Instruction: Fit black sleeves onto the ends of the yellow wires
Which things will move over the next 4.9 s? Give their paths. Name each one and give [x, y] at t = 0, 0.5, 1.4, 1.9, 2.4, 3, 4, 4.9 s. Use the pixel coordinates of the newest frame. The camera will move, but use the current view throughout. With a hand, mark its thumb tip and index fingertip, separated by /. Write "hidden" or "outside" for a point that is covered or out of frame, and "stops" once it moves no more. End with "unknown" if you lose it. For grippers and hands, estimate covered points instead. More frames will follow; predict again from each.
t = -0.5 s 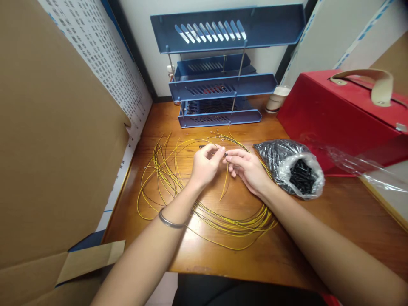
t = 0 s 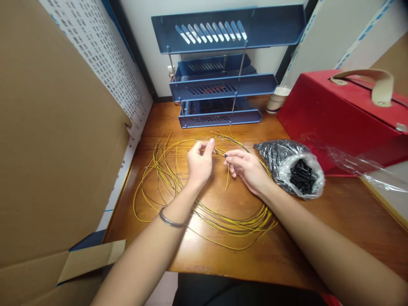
yellow wire: [228, 174] [229, 170] [231, 166] [228, 164] [228, 164] [231, 164] [231, 162] [228, 161]
left hand: [215, 139]/[214, 149] [228, 148]/[225, 152] [227, 149]/[226, 152] [226, 148]/[227, 152] [227, 148]/[225, 154] [229, 148]/[227, 152] [226, 147]/[225, 150] [228, 146]/[225, 155]

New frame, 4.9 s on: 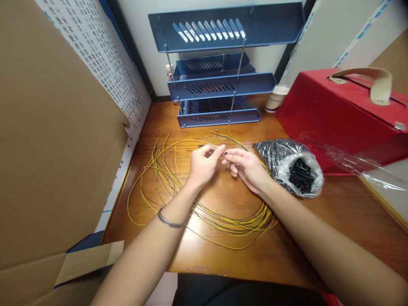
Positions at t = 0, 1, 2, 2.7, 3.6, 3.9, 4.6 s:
yellow wire: [227, 161] [221, 153] [204, 144] [189, 150] hidden hidden hidden
small black sleeve: [226, 153] [226, 154] [213, 151] stops
yellow wire: hidden hidden hidden hidden hidden [221, 134] [264, 226]
left hand: [226, 145]/[224, 154] [224, 144]/[222, 153] [215, 140]/[217, 150] [275, 202]/[250, 207] unknown
right hand: [225, 157]/[225, 155] [225, 157]/[226, 155] [306, 162]/[309, 165] unknown

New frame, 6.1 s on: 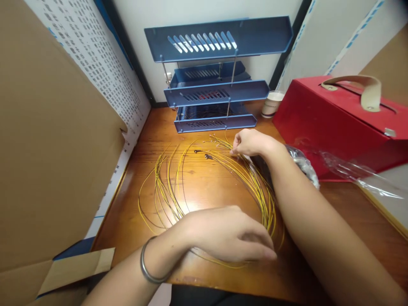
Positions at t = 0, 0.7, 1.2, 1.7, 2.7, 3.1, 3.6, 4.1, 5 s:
yellow wire: [245, 265] [232, 265] [212, 259] [212, 259] hidden hidden hidden hidden hidden
yellow wire: [218, 155] [218, 155] [218, 155] [219, 153] [233, 160] [233, 159] [237, 159] stops
small black sleeve: [198, 151] [198, 151] [199, 151] [204, 153] [222, 158] [227, 160] [228, 160] [229, 162] [227, 159]
left hand: [274, 259]/[269, 264] [196, 163]/[187, 160] [199, 155]/[201, 146] [202, 151]/[203, 151] [230, 160]/[221, 152] [229, 161]/[227, 160] [232, 165]/[230, 160] stops
right hand: [233, 154]/[235, 153] [239, 148]/[236, 146] [219, 243]/[237, 257] unknown

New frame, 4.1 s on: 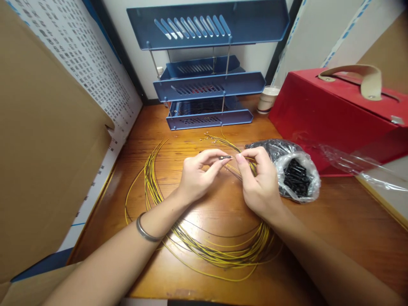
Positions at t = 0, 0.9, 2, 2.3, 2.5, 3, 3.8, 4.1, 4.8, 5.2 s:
yellow wire: [234, 156] [233, 154] [229, 156] [227, 158] [228, 157] [228, 157] [227, 157] [226, 158] [218, 172] [221, 174]
left hand: [228, 162]/[227, 158] [227, 159]/[227, 155] [225, 152]/[221, 154] [225, 156]/[224, 157] stops
right hand: [238, 157]/[237, 161] [241, 157]/[238, 160] [236, 158]/[232, 160] [233, 160]/[231, 162] [235, 159]/[233, 161] [234, 160]/[232, 162] [232, 160]/[231, 161] [232, 161]/[229, 164] [233, 161]/[232, 165] [234, 160]/[233, 164]

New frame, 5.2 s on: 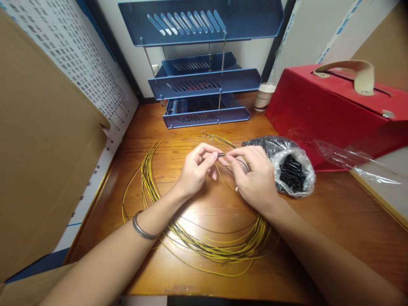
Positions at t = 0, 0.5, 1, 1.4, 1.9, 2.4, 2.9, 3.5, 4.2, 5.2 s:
yellow wire: [218, 171] [216, 171] [218, 173] [219, 173] [208, 166] [211, 165] [203, 167] [206, 168] [213, 168] [204, 176]
left hand: [221, 153]/[219, 155] [222, 154]/[219, 155] [221, 154]/[219, 156] [221, 154]/[219, 156] [223, 151]/[219, 148] [222, 150]/[223, 148] [220, 149]/[222, 146] [221, 150]/[221, 146] [225, 153]/[224, 151] [223, 157]/[230, 156]
right hand: [230, 157]/[229, 161] [229, 158]/[227, 162] [230, 157]/[228, 160] [230, 158]/[229, 160] [230, 157]/[230, 159] [227, 161]/[226, 165] [226, 161]/[225, 166] [227, 161]/[226, 166] [226, 161]/[225, 163] [226, 162]/[223, 152]

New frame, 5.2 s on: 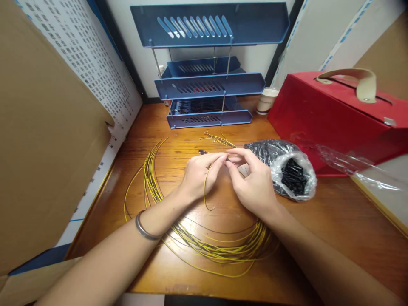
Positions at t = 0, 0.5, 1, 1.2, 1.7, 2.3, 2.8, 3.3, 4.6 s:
yellow wire: [207, 176] [202, 177] [200, 169] [202, 163] [216, 155] [218, 156] [216, 160] [219, 158] [231, 186]
left hand: [226, 158]/[233, 157] [225, 159]/[228, 166] [227, 156]/[227, 167] [227, 153]/[226, 168] [204, 134]/[210, 156] [219, 146]/[226, 147] [203, 137]/[210, 148] [216, 146]/[222, 157] [226, 149]/[221, 171]
right hand: [229, 163]/[227, 153] [231, 164]/[222, 161] [231, 163]/[227, 160] [231, 165]/[227, 161] [226, 167]/[224, 164] [228, 163]/[226, 161] [224, 167]/[223, 164] [227, 166]/[225, 164] [228, 165]/[227, 163]

